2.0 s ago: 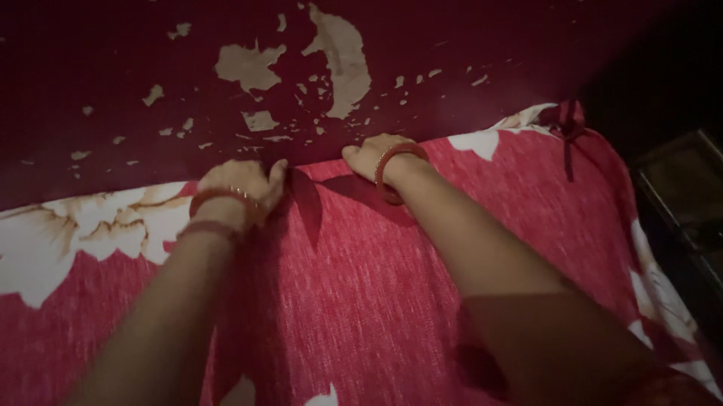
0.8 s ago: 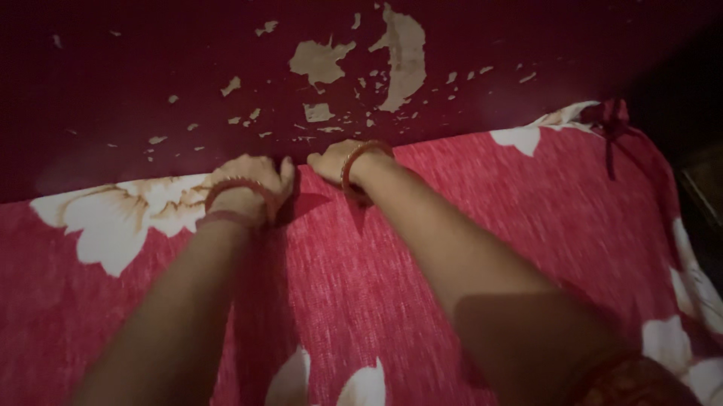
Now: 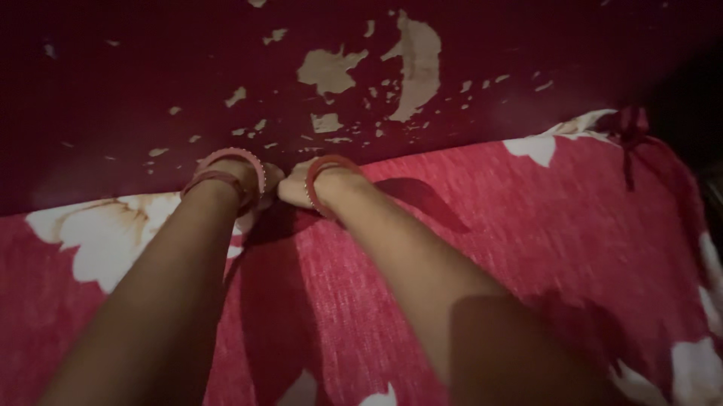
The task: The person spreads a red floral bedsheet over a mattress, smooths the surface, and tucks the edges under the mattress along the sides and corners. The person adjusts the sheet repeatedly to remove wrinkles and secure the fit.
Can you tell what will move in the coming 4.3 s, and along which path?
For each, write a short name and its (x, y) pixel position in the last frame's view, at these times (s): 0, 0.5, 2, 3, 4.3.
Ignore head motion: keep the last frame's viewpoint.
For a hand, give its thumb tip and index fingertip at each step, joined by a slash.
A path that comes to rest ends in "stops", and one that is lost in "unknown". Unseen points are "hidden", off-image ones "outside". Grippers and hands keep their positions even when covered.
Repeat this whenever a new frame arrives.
red floral bedsheet: (345, 304) (333, 296) (288, 297) (257, 326) (343, 371)
left hand: (260, 185)/(247, 182) (205, 175)/(192, 187) (130, 174)/(120, 207) (140, 189)/(137, 224) (237, 253)/(211, 242)
right hand: (298, 186)/(307, 200) (285, 158)/(303, 166) (246, 154)/(273, 170) (199, 204)/(230, 206) (355, 380)/(351, 314)

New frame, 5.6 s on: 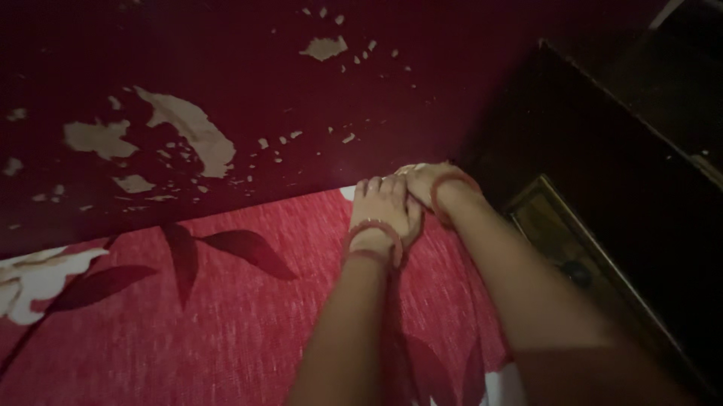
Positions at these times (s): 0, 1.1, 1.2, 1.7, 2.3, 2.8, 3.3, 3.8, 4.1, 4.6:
red floral bedsheet: (226, 327) (353, 333) (357, 330) (305, 305) (263, 333) (254, 348) (256, 344) (254, 342) (246, 356) (274, 319)
left hand: (413, 198)/(400, 177) (393, 182)/(376, 192) (394, 183)/(383, 200) (408, 239)/(392, 201) (397, 242)/(381, 207) (430, 299)/(411, 253) (428, 302)/(409, 256) (421, 300)/(406, 256) (431, 303)/(446, 259) (463, 279)/(446, 262)
right hand: (413, 176)/(415, 183) (414, 220)/(417, 224) (408, 206)/(412, 212) (405, 195)/(412, 205) (454, 331)/(470, 296) (509, 324)/(498, 318) (528, 332)/(529, 339) (482, 343)/(498, 321) (450, 318)/(463, 293) (452, 315)/(444, 307)

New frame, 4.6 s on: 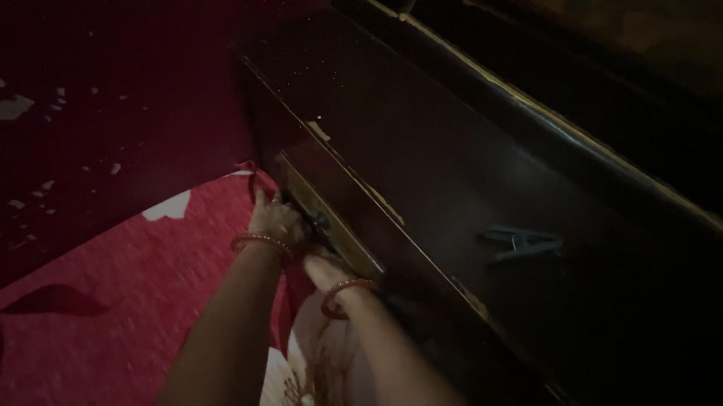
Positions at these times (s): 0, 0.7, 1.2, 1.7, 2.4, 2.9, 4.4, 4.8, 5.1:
red floral bedsheet: (147, 321) (118, 330) (115, 315) (137, 304) (128, 303) (148, 324) outside outside outside
left hand: (308, 228)/(296, 217) (290, 216)/(279, 209) (283, 196)/(271, 195) (263, 170)/(245, 168) (240, 183)/(223, 187) (296, 289)/(250, 248) outside outside outside
right hand: (308, 258)/(308, 253) (297, 283)/(314, 256) (291, 273)/(312, 236) (288, 260)/(310, 228) (296, 288)/(315, 240) (291, 249)/(307, 222) outside outside outside

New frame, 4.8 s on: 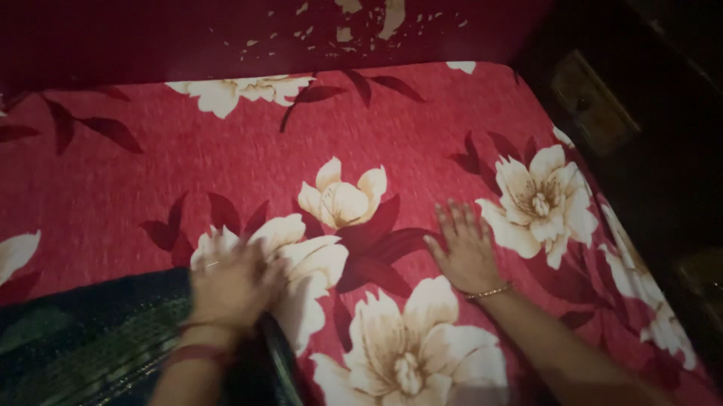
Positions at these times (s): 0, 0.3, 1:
red floral bedsheet: (345, 209) (354, 218) (434, 242)
left hand: (282, 268)/(259, 243) (354, 261)/(341, 234) (446, 274)/(419, 243)
right hand: (425, 236)/(439, 200) (433, 238)/(443, 206) (472, 275)/(472, 241)

